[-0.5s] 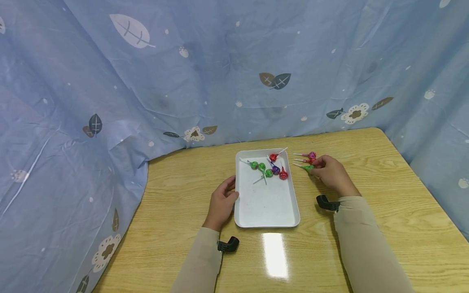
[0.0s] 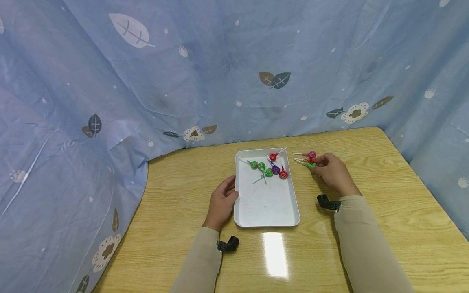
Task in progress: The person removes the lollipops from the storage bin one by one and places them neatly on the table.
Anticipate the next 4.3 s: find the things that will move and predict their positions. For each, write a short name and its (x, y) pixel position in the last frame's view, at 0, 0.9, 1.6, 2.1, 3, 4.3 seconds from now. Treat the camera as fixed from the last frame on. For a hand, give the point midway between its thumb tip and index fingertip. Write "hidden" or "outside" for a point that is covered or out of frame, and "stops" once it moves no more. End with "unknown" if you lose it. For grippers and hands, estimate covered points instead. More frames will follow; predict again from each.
right hand: (316, 167) (318, 162) (315, 157) (309, 155) (295, 157) (278, 168)

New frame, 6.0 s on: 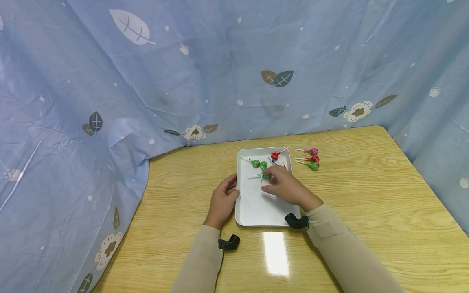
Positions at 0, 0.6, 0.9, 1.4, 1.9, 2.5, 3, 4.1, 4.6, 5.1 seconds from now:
green lollipop: (266, 177) (261, 183) (267, 186) (264, 189) (265, 188) (267, 182) (267, 181) (273, 174) (277, 173) (279, 171)
right hand: (264, 182) (262, 189) (265, 192) (265, 192) (266, 192) (266, 186) (267, 184) (273, 177) (276, 175) (279, 174)

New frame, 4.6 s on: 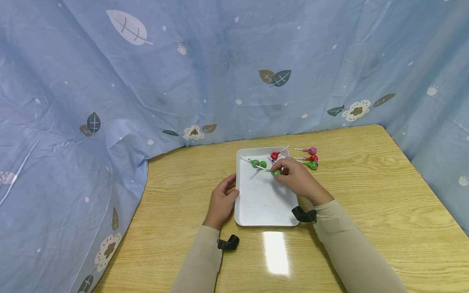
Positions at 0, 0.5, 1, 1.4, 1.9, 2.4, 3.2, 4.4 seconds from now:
green lollipop: (276, 173) (278, 171) (283, 169) (286, 167) (291, 164) (295, 162) (303, 159) (315, 160)
right hand: (275, 175) (277, 174) (282, 172) (285, 170) (290, 166) (295, 163) (304, 160) (315, 161)

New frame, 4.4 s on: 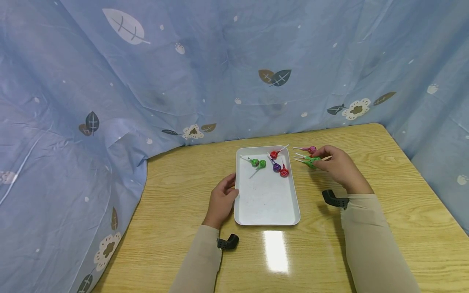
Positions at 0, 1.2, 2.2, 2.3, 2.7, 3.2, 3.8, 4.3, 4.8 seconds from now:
green lollipop: (314, 160) (312, 166) stops
right hand: (315, 160) (313, 167) (316, 167) (317, 166) (318, 166) (320, 163) (318, 156) (314, 151) (301, 154)

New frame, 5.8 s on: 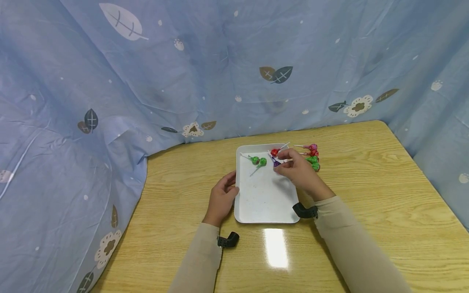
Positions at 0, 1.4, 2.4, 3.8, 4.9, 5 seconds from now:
purple lollipop: (276, 164) (268, 179) (267, 175) (271, 168) (273, 166) (275, 165)
right hand: (278, 163) (266, 180) (266, 178) (269, 171) (273, 168) (274, 167)

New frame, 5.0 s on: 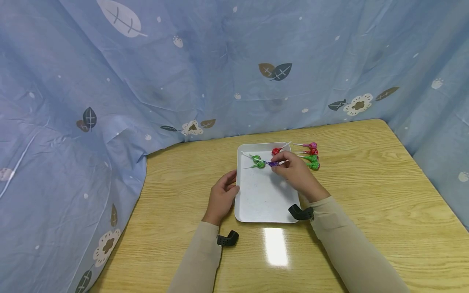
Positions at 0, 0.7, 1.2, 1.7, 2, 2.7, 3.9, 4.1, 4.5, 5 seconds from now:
purple lollipop: (274, 164) (280, 160) (285, 158) (290, 155) (293, 154) (299, 152) (313, 163) (314, 167) (314, 170) (313, 171)
right hand: (274, 166) (280, 161) (285, 160) (291, 157) (294, 155) (300, 152) (314, 163) (315, 167) (316, 170) (316, 172)

